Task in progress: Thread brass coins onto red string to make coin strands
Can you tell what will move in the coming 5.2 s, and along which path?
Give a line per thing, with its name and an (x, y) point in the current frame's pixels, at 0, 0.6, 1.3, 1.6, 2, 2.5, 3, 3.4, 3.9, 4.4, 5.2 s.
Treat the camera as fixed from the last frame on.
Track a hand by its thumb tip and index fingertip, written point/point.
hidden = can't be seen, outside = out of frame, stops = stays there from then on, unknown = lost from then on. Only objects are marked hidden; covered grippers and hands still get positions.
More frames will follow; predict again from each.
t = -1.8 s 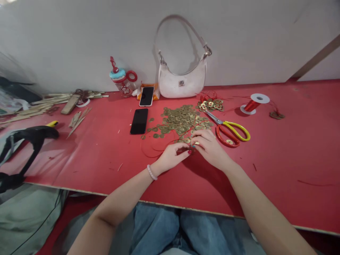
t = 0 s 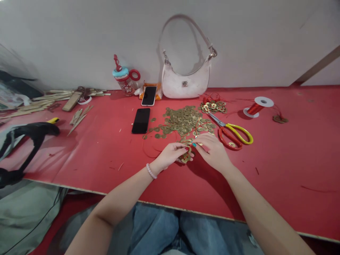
left hand: (190, 148)/(191, 151) (190, 148)/(191, 151) (192, 153)/(193, 152) (189, 147)/(192, 151) (190, 148)/(192, 152) (188, 148)/(191, 149) (187, 147)/(191, 148) (187, 148)/(191, 149) (192, 152)/(193, 144) (192, 155)/(192, 143) (191, 150)/(192, 150)

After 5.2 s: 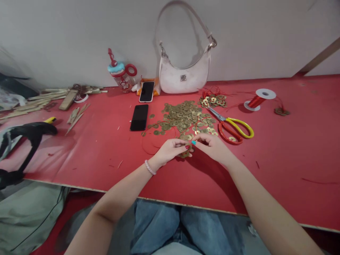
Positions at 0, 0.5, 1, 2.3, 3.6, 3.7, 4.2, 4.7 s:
brass coin strand on red string: (186, 152) (185, 152) (184, 151) (183, 149) (191, 146) stops
right hand: (194, 143)/(191, 144) (195, 141)/(192, 142) (198, 140)/(196, 142) (199, 139)/(195, 140) (193, 144)/(189, 146) (193, 146)/(191, 149) (199, 138)/(193, 138) (195, 142)/(194, 144)

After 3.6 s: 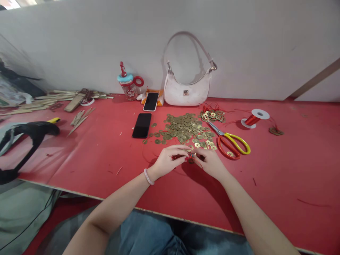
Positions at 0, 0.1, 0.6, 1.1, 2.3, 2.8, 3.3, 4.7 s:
left hand: (188, 158)/(191, 158) (188, 158)/(191, 158) (186, 157)/(189, 156) (186, 157)/(189, 157) (186, 156)/(187, 154) (184, 154)/(185, 152) (185, 155)/(186, 152) (187, 157)/(188, 156)
right hand: (193, 156)/(189, 157) (193, 157)/(190, 160) (199, 150)/(193, 150) (195, 154)/(194, 156) (189, 157)/(189, 153) (191, 155)/(188, 151) (193, 155)/(187, 153) (192, 152)/(191, 155)

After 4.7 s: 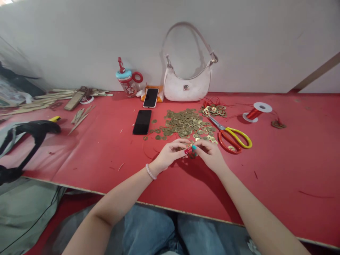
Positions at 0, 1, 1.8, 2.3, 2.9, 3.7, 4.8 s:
brass coin strand on red string: (190, 152) (187, 149) (186, 149) (185, 151) (185, 152) (181, 150) (177, 142)
left hand: (188, 151)/(189, 150) (185, 147)/(186, 146) (186, 147)/(187, 145) (186, 147)/(187, 145) (186, 149)/(187, 147) (183, 144)/(185, 142) (176, 138)/(177, 135)
right hand: (192, 147)/(192, 149) (189, 149)/(188, 146) (188, 148)/(187, 146) (189, 148)/(187, 144) (191, 147)/(190, 147) (187, 154)/(187, 154) (215, 140)/(213, 141)

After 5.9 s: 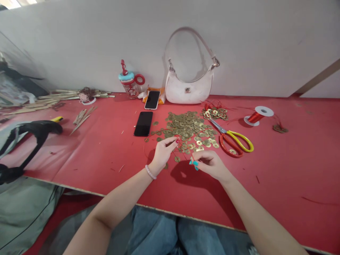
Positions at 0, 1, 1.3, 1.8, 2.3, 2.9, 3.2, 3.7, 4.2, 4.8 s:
brass coin strand on red string: (180, 147) (184, 148) (188, 151) (192, 155) (194, 158) (193, 160) (192, 157) (192, 155) stops
left hand: (178, 143)/(179, 138) (182, 146)/(185, 144) (186, 152)/(190, 151) (188, 153)/(191, 151) (192, 160)/(195, 158) (192, 160)/(194, 159) (191, 158)/(194, 158) (189, 154)/(191, 153) stops
right hand: (193, 162)/(193, 165) (189, 151)/(187, 142) (189, 153)/(184, 142) (196, 146)/(195, 145) (208, 138)/(209, 137) (211, 136)/(213, 137) (196, 148)/(195, 149) (195, 152)/(195, 152) (194, 150)/(193, 150) (191, 154)/(192, 155)

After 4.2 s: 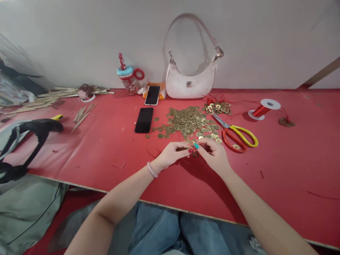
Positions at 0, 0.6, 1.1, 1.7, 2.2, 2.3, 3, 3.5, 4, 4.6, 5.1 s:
brass coin strand on red string: (193, 151) (192, 151) (192, 150) (189, 145) (181, 128) (177, 124) (185, 134) (185, 134) (183, 132) stops
left hand: (193, 151)/(194, 152) (190, 152)/(194, 150) (191, 151)/(194, 152) (189, 149)/(190, 149) (176, 121)/(178, 119) (171, 117)/(172, 115) (183, 131)/(186, 128) (183, 129)/(185, 126) (181, 127)/(183, 124) stops
right hand: (196, 146)/(196, 146) (193, 150)/(194, 151) (191, 150)/(189, 153) (190, 148)/(189, 151) (191, 133)/(189, 133) (193, 130)/(190, 129) (190, 133)/(188, 129) (189, 136)/(185, 127) (190, 139)/(183, 128) (190, 142)/(181, 127) (189, 142)/(181, 126)

